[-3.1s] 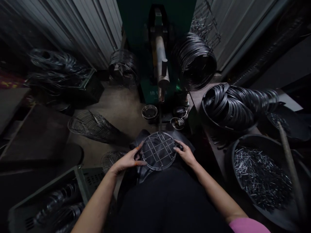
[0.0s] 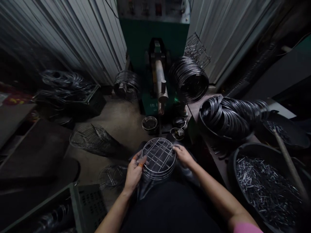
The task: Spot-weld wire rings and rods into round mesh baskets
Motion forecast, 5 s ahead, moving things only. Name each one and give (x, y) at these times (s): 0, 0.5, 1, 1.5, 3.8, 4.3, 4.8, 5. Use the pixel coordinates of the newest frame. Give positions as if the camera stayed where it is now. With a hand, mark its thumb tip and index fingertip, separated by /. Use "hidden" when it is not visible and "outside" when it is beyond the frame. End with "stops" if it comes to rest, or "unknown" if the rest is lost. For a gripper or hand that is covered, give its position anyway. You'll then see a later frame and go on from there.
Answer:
round wire mesh basket: (158, 157) (160, 160) (160, 159) (160, 162) hidden hidden (160, 141) (164, 135)
handful of short metal rods: hidden hidden hidden hidden (179, 169) (185, 178) (187, 155) (188, 146)
left hand: (148, 157)/(144, 151) (149, 169)/(145, 163) (147, 152)/(147, 148) (147, 156)/(146, 153) unknown
right hand: (172, 147)/(169, 148) (170, 145)/(167, 147) (174, 142)/(172, 143) (175, 155)/(176, 154) (178, 164)/(179, 163) (185, 169)/(184, 167) (189, 161)/(186, 159) (184, 150)/(183, 144)

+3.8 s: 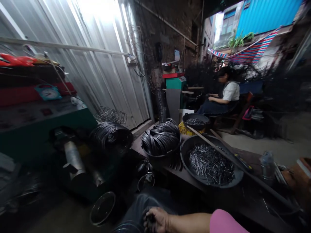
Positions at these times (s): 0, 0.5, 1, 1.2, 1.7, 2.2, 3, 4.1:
round wire mesh basket: hidden hidden (99, 222) (103, 208) (105, 208) (107, 205) (102, 202) (97, 194)
handful of short metal rods: (150, 222) (157, 226) (143, 199) (138, 189) (113, 200) (115, 204) (110, 200) hidden
right hand: (146, 218)/(146, 216) (151, 216)/(149, 215) (153, 201)/(149, 202) (136, 199)/(132, 193) (114, 203)/(110, 202) (115, 211)/(107, 212) (110, 205)/(104, 209) (105, 187)/(98, 188)

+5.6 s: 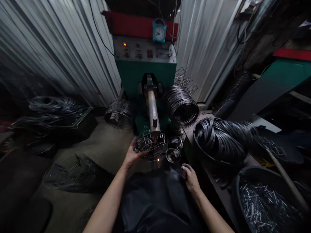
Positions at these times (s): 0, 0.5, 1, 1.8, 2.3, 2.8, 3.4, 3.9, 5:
round wire mesh basket: (151, 145) (156, 163) (155, 166) (154, 156) (155, 151) (154, 145) (149, 147) (146, 148) (155, 162)
handful of short metal rods: (184, 173) (169, 168) (162, 169) hidden hidden (176, 172) (181, 170) (178, 176) hidden
left hand: (146, 151)/(137, 137) (152, 173)/(148, 156) (151, 173)/(150, 157) (152, 159)/(150, 146) (153, 153)/(149, 141) (152, 147)/(146, 137) unknown
right hand: (182, 168)/(182, 168) (169, 175)/(167, 170) (160, 171)/(155, 170) (158, 159)/(155, 158) (158, 152)/(155, 150) (172, 165)/(172, 163) (180, 164)/(179, 163) (174, 177)/(171, 174) (161, 167)/(154, 165)

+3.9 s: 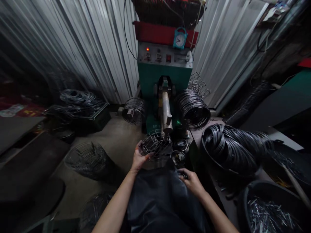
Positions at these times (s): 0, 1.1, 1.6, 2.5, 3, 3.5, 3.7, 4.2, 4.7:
round wire mesh basket: (155, 145) (163, 158) (162, 153) (161, 145) (159, 143) (157, 163) (158, 164) (161, 163) (164, 161)
handful of short metal rods: (183, 175) hidden hidden (181, 179) (190, 174) (188, 177) (187, 179) (191, 182) (180, 170)
left hand: (152, 153)/(142, 141) (156, 163)/(159, 148) (159, 154)/(160, 142) (159, 144)/(157, 133) (155, 149)/(144, 138) (153, 169)/(144, 150) (154, 169)/(146, 153) (157, 169)/(150, 154) (159, 168)/(157, 153)
right hand: (179, 176)/(176, 173) (167, 164)/(162, 161) (167, 153)/(163, 152) (181, 176)/(181, 173) (189, 169)/(189, 168) (190, 171)/(189, 169) (188, 171)/(188, 171) (191, 172)/(190, 170) (178, 176)/(177, 170)

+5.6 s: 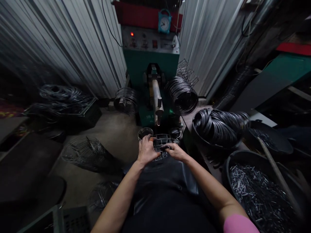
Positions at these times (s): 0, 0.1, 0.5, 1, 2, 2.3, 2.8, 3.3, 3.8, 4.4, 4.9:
round wire mesh basket: (160, 146) (160, 146) (160, 145) (159, 140) (158, 133) (157, 130) (158, 129) (153, 130) (158, 143) (159, 146) (158, 143)
handful of short metal rods: (166, 148) (166, 148) (164, 150) hidden hidden (176, 152) (185, 156) (181, 156) (168, 143) (166, 147) hidden
left hand: (158, 152)/(156, 139) (158, 152)/(156, 139) (157, 151)/(155, 138) (156, 144)/(154, 133) (157, 131)/(153, 123) (156, 129)/(153, 122) (157, 129)/(152, 119) (150, 135)/(140, 124) (155, 149)/(153, 134) (157, 151)/(155, 140) (155, 147)/(154, 136)
right hand: (165, 149)/(159, 149) (165, 151)/(159, 149) (163, 151)/(159, 150) (162, 145)/(158, 144) (164, 132)/(162, 128) (175, 148)/(174, 146) (184, 149)/(184, 148) (178, 153)/(177, 152) (168, 148)/(167, 146) (163, 151)/(159, 148) (160, 147)/(157, 145)

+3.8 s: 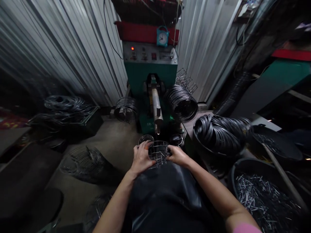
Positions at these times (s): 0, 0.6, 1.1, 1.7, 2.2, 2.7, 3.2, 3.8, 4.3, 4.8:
round wire mesh basket: (158, 153) (159, 156) (158, 153) (158, 145) (158, 140) (157, 138) (155, 141) (153, 145) (159, 152) (159, 152)
handful of short metal rods: (168, 152) (166, 157) hidden hidden hidden (179, 166) (183, 162) (173, 159) hidden hidden
left hand: (154, 159)/(153, 143) (157, 161)/(155, 149) (155, 157)/(154, 145) (156, 146)/(154, 136) (156, 142)/(154, 132) (154, 138)/(151, 130) unknown
right hand: (168, 158)/(167, 155) (163, 161)/(159, 158) (160, 157)/(157, 155) (160, 145)/(158, 144) (165, 144)/(166, 141) (174, 159)/(174, 159) (180, 156)/(179, 156) (171, 163)/(168, 161) (161, 157)/(157, 156) (163, 159)/(157, 156)

